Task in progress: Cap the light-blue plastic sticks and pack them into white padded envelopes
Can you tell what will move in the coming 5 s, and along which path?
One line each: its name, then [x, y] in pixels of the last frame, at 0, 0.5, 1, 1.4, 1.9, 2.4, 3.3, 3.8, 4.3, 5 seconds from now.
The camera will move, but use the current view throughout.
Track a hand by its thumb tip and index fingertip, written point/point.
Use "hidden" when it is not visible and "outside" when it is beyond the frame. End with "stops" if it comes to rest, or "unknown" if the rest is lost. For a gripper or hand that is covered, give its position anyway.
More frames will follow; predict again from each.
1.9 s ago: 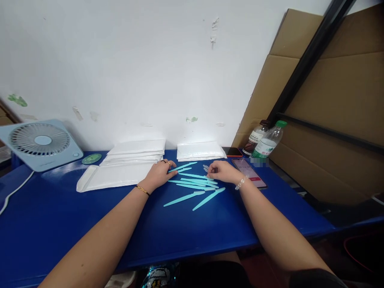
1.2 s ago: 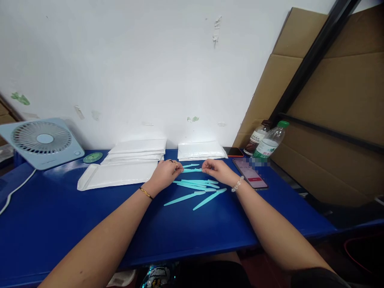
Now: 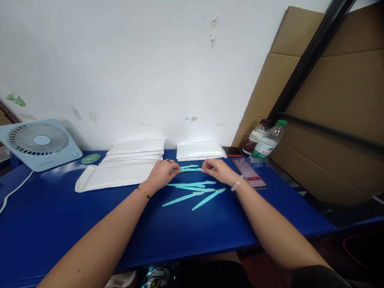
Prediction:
bunch of light-blue plastic sticks: [193, 185] [192, 184] [191, 183] [189, 181] [190, 178] [188, 175] [184, 171] [186, 171] stops
left hand: [179, 170]/[178, 172] [178, 171]/[181, 166] [177, 168]/[178, 170] [178, 169]/[178, 169] [176, 170]/[176, 173] [189, 180]/[189, 179] [190, 186]/[187, 186] [177, 169]/[176, 171] [181, 173]/[182, 169] [182, 168]/[182, 172]
right hand: [203, 170]/[204, 170] [210, 183]/[210, 181] [205, 171]/[208, 172] [200, 186]/[201, 184] [205, 172]/[207, 173] [205, 190]/[206, 188] [195, 195]/[197, 191] [207, 169]/[207, 171] [214, 195]/[214, 191] [208, 170]/[211, 170]

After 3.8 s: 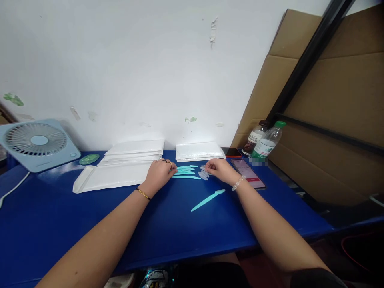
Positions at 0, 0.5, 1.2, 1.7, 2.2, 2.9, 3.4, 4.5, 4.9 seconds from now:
left hand: [176, 170]/[176, 172] [180, 174]/[182, 170] [182, 168]/[181, 173] [180, 166]/[179, 171] [180, 167]/[179, 172] [184, 184]/[183, 183] [179, 181]/[177, 183] [178, 178]/[177, 179] [179, 178]/[177, 180]
right hand: [207, 170]/[207, 171] [214, 196]/[214, 192] [208, 170]/[210, 171] [206, 161]/[204, 160] [205, 162]/[204, 162] [204, 180]/[203, 180] [208, 182]/[210, 182] [204, 175]/[203, 176] [201, 175]/[202, 177]

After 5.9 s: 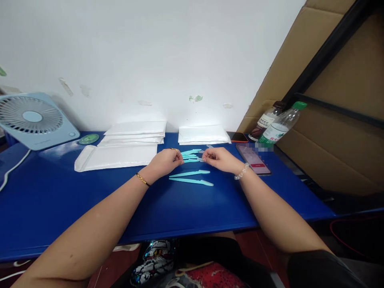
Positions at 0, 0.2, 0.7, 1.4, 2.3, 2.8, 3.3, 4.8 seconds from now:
clear plastic caps: [204, 155] [204, 155] [206, 154] [207, 150] [205, 149] [205, 151] hidden [214, 150]
left hand: [183, 161]/[180, 163] [183, 161]/[180, 163] [184, 162]/[182, 163] [177, 155]/[176, 156] [182, 152]/[180, 157] [184, 160]/[183, 159] [177, 154]/[176, 157] [177, 159]/[177, 160]
right hand: [204, 160]/[204, 162] [205, 159]/[205, 162] [202, 161]/[203, 163] [215, 158]/[212, 157] [207, 148]/[209, 147] [207, 154]/[206, 152] [208, 153]/[206, 154] [224, 158]/[223, 158]

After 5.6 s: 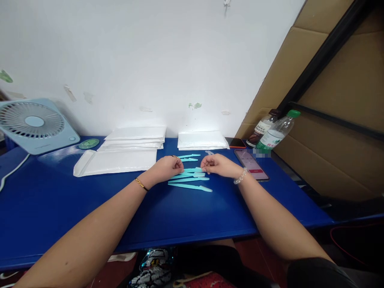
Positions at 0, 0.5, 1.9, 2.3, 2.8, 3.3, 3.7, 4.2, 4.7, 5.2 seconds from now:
clear plastic caps: [209, 153] [208, 154] [210, 152] [209, 156] [201, 158] hidden hidden hidden hidden hidden
left hand: [185, 170]/[181, 173] [176, 162]/[174, 162] [175, 163]/[174, 162] [177, 160]/[174, 161] [181, 162]/[178, 162] [182, 160]/[181, 159] [174, 160]/[173, 162] [176, 160]/[174, 161] [190, 177]/[184, 159] [185, 180]/[184, 178]
right hand: [203, 171]/[202, 171] [211, 158]/[212, 158] [217, 156]/[218, 156] [212, 163]/[213, 160] [202, 161]/[202, 160] [206, 157]/[204, 157] [208, 154]/[208, 155] [206, 156]/[205, 158] [198, 167]/[196, 159] [196, 180]/[194, 176]

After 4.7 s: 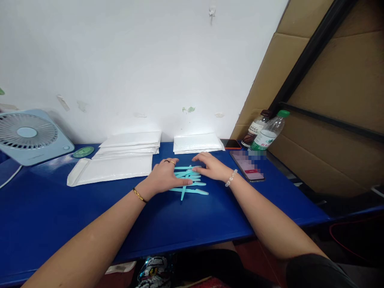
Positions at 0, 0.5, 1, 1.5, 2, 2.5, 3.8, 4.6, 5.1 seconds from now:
bunch of light-blue plastic sticks: [187, 178] [185, 180] [186, 177] [182, 168] [202, 154] [206, 150] [204, 158] [199, 161] hidden
white padded envelope: [110, 170] [110, 170] [110, 170] [110, 170] [110, 169] [110, 186] [168, 178] [162, 170] [161, 170]
left hand: [186, 181]/[180, 163] [181, 184]/[180, 182] [181, 180]/[183, 173] [173, 149]/[182, 146] [161, 170]/[157, 160] [159, 179]/[157, 170] [184, 194]/[183, 162] [177, 173]/[178, 157] [177, 171]/[179, 155]
right hand: [194, 170]/[192, 163] [193, 184]/[190, 179] [188, 179]/[188, 174] [179, 173]/[182, 173] [192, 154]/[192, 160] [195, 154]/[198, 155] [209, 161]/[206, 159] [206, 161]/[205, 161] [183, 152]/[180, 153]

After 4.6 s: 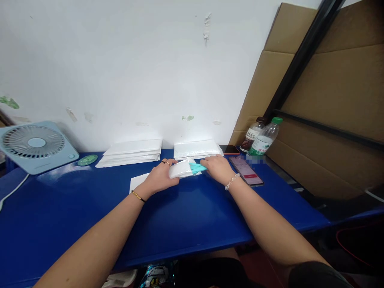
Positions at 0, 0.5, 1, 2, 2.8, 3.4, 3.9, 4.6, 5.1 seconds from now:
white padded envelope: [163, 176] [162, 176] [156, 171] [196, 144] stops
white padded envelope: [133, 146] [133, 146] [133, 146] [133, 146] [139, 151] [156, 159] [126, 146] [112, 162] [117, 183]
bunch of light-blue plastic sticks: hidden hidden hidden hidden hidden hidden [176, 179] [165, 180] [188, 185]
left hand: [178, 179]/[178, 164] [177, 177]/[179, 162] [167, 168]/[173, 150] [143, 149]/[137, 146] [143, 149]/[147, 150] [146, 149]/[147, 147] [114, 131]/[119, 127] [147, 163]/[145, 148] [174, 180]/[175, 175]
right hand: [205, 166]/[204, 167] [183, 158]/[180, 159] [172, 147]/[164, 140] [214, 139]/[214, 143] [166, 159]/[163, 160] [178, 193]/[180, 160] [177, 187]/[174, 171] [164, 192]/[156, 177] [194, 185]/[184, 176]

